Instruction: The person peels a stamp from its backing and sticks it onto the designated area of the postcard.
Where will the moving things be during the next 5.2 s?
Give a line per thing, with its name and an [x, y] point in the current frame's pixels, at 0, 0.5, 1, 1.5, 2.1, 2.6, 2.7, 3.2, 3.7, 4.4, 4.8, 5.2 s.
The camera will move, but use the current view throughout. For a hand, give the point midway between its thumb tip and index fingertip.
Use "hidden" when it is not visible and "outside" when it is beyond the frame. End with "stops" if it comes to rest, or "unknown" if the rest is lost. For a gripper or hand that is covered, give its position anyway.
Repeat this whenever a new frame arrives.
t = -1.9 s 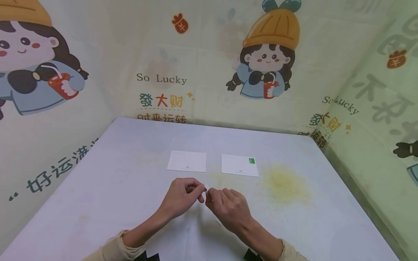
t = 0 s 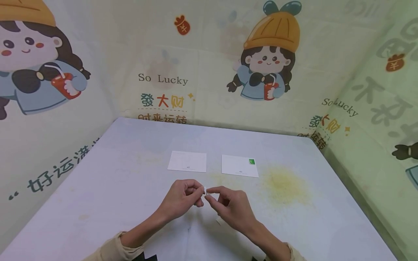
green postage stamp: [205, 192] [205, 191] [205, 190] [202, 188] [202, 188] [205, 191] [205, 192] [206, 194] [205, 195] [209, 193] [210, 189] [210, 185]
translucent stamp backing: hidden [208, 191] [213, 189] [220, 189] [221, 206] [222, 224] stops
left hand: [203, 194] [204, 195] [201, 195] [195, 192] [195, 194] [199, 195] [200, 196] [201, 198] [202, 198] [197, 194] [195, 188] [189, 182]
right hand: [206, 199] [207, 197] [217, 193] [224, 193] [220, 195] [212, 200] [210, 200] [206, 203] [207, 202] [211, 195] [213, 190] [212, 185]

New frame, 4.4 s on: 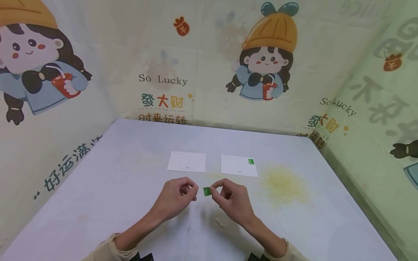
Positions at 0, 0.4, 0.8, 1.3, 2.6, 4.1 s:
green postage stamp: [208, 191] [209, 187] [209, 184] [206, 177] [204, 162] [202, 155]
left hand: [196, 193] [194, 187] [188, 180] [181, 172] [171, 160] [173, 158]
right hand: [210, 193] [212, 188] [211, 184] [209, 179] [207, 162] [205, 154]

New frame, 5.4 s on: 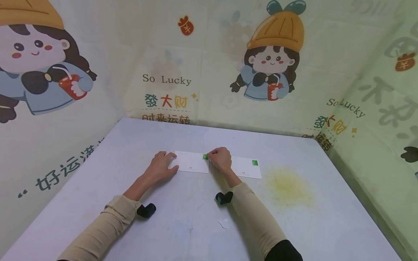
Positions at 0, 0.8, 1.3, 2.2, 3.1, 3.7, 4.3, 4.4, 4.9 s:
right hand: [208, 157] [208, 157] [209, 154] [203, 160] [198, 164] stops

